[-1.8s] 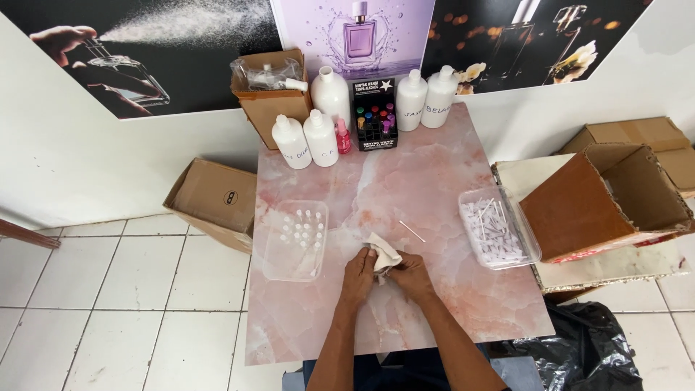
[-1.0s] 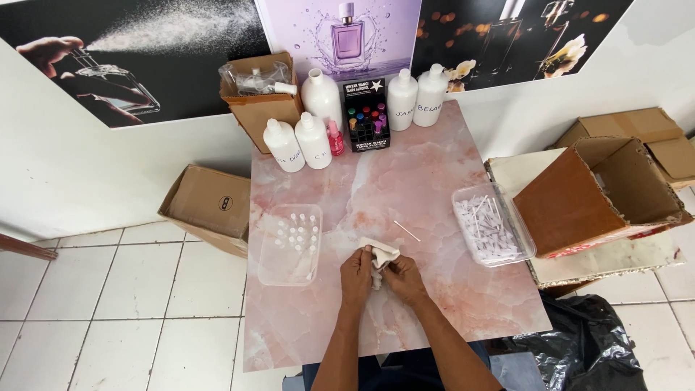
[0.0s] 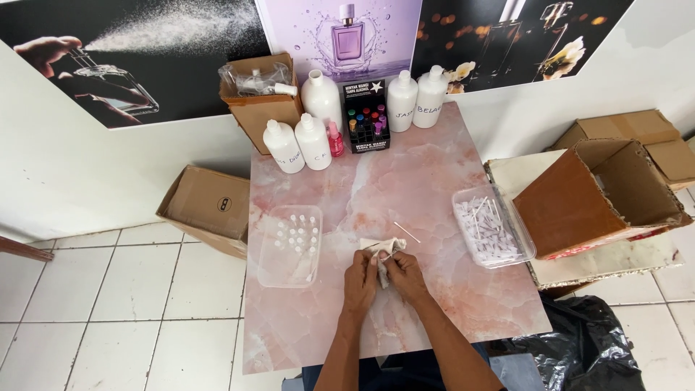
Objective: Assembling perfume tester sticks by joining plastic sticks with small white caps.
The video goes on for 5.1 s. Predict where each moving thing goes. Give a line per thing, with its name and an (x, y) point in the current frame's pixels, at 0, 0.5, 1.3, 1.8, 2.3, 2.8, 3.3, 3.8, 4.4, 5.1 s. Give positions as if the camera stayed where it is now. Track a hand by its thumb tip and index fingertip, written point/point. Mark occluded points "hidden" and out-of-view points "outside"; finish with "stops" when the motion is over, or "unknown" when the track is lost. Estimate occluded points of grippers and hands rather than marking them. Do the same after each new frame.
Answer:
white cotton swab: (406, 232) (406, 232) (406, 232) (406, 232) (406, 232) (406, 232) (406, 232) (406, 232) (406, 231) (396, 244)
small clear glass vial: hidden (385, 257) (385, 269) hidden hidden hidden (366, 255) (345, 258) (358, 262) (372, 251)
left hand: (370, 256)/(375, 260) (365, 260)/(371, 253) (366, 251)/(369, 269) (375, 261)/(372, 247) (371, 260)/(374, 248) (378, 266)/(378, 252) (367, 262)/(361, 247) (351, 260)/(339, 254) (363, 262)/(358, 253) (372, 258)/(374, 248)
right hand: (382, 255)/(381, 269) (373, 253)/(376, 271) (374, 270)/(374, 268) (379, 264)/(376, 274) (378, 263)/(376, 265) (385, 257)/(381, 260) (395, 253)/(390, 253) (387, 266)/(382, 261) (411, 244)/(413, 236) (405, 247)/(401, 244)

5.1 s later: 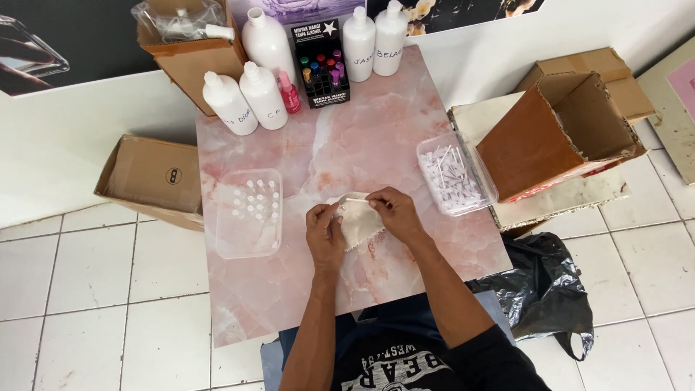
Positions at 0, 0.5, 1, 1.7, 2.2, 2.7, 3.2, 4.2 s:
white cotton swab: (361, 200) (356, 210) (358, 209) (350, 212) (355, 212) stops
left hand: (337, 217)/(338, 206) (347, 219)/(347, 204) (353, 217)/(347, 202) (344, 217)/(342, 208) (335, 212)/(342, 211) (340, 220)/(324, 193) (339, 214)/(341, 206) (342, 212)/(342, 208)
right hand: (370, 202)/(366, 200) (358, 209)/(356, 196) (363, 204)/(358, 198) (365, 213)/(354, 211) (366, 211)/(362, 211) stops

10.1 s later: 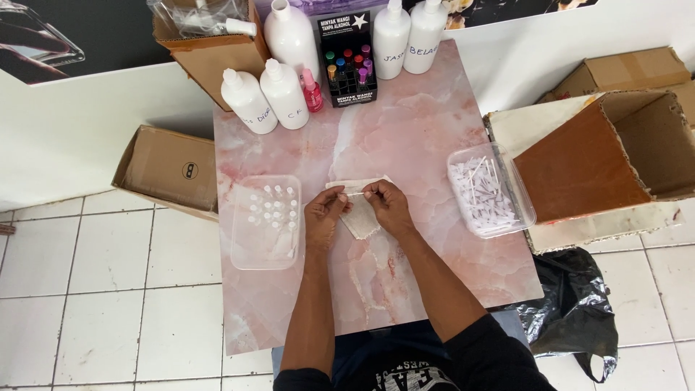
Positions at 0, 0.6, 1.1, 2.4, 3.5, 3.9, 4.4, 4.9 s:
white cotton swab: (359, 193) (359, 193) (360, 193) (355, 185) (363, 186) (362, 188) (364, 193) (383, 168)
right hand: (366, 193)/(363, 194) (368, 193)/(365, 193) (370, 192)/(366, 192) (364, 187)/(362, 186) (374, 186)/(370, 188) (372, 185)/(367, 188) (370, 189)/(365, 192) (377, 178)/(382, 170)

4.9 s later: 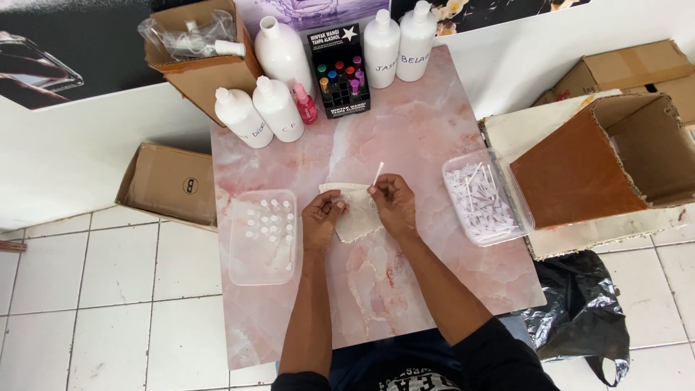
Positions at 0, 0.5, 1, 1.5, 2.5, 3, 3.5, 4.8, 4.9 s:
white cotton swab: (377, 177) (372, 190) (360, 194) (357, 197) (357, 197) (355, 189) (356, 190) (353, 181) (352, 180)
small clear glass vial: (338, 200) (342, 199) (342, 198) (342, 197) (342, 196) (340, 189) (342, 192) (341, 182) (343, 181)
left hand: (342, 202)/(340, 192) (341, 204)/(338, 190) (343, 203)/(339, 193) (343, 203)/(341, 192) (346, 202)/(340, 188) (340, 195)/(338, 185) (343, 198)/(340, 186) (336, 180)/(338, 168) (341, 185)/(342, 173)
right hand: (372, 188)/(377, 179) (364, 194)/(375, 175) (362, 195)/(362, 191) (366, 201)/(353, 194) (364, 202)/(362, 196) (367, 188)/(363, 190) (366, 192)/(364, 190) (366, 181)/(361, 183) (366, 178)/(362, 180)

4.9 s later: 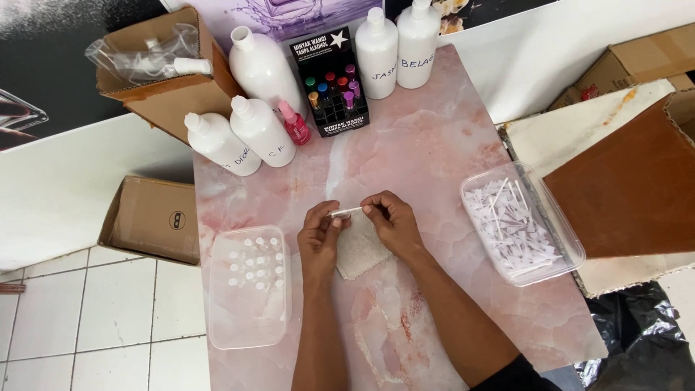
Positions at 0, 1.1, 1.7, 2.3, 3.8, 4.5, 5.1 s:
white cotton swab: (350, 211) (377, 191) (377, 204) (356, 213) (350, 217) stops
right hand: (366, 208)/(362, 209) (386, 190)/(389, 182) (369, 203)/(371, 184) (357, 215)/(353, 213) (356, 217)/(350, 221) (355, 224)/(351, 226) (356, 216)/(352, 217)

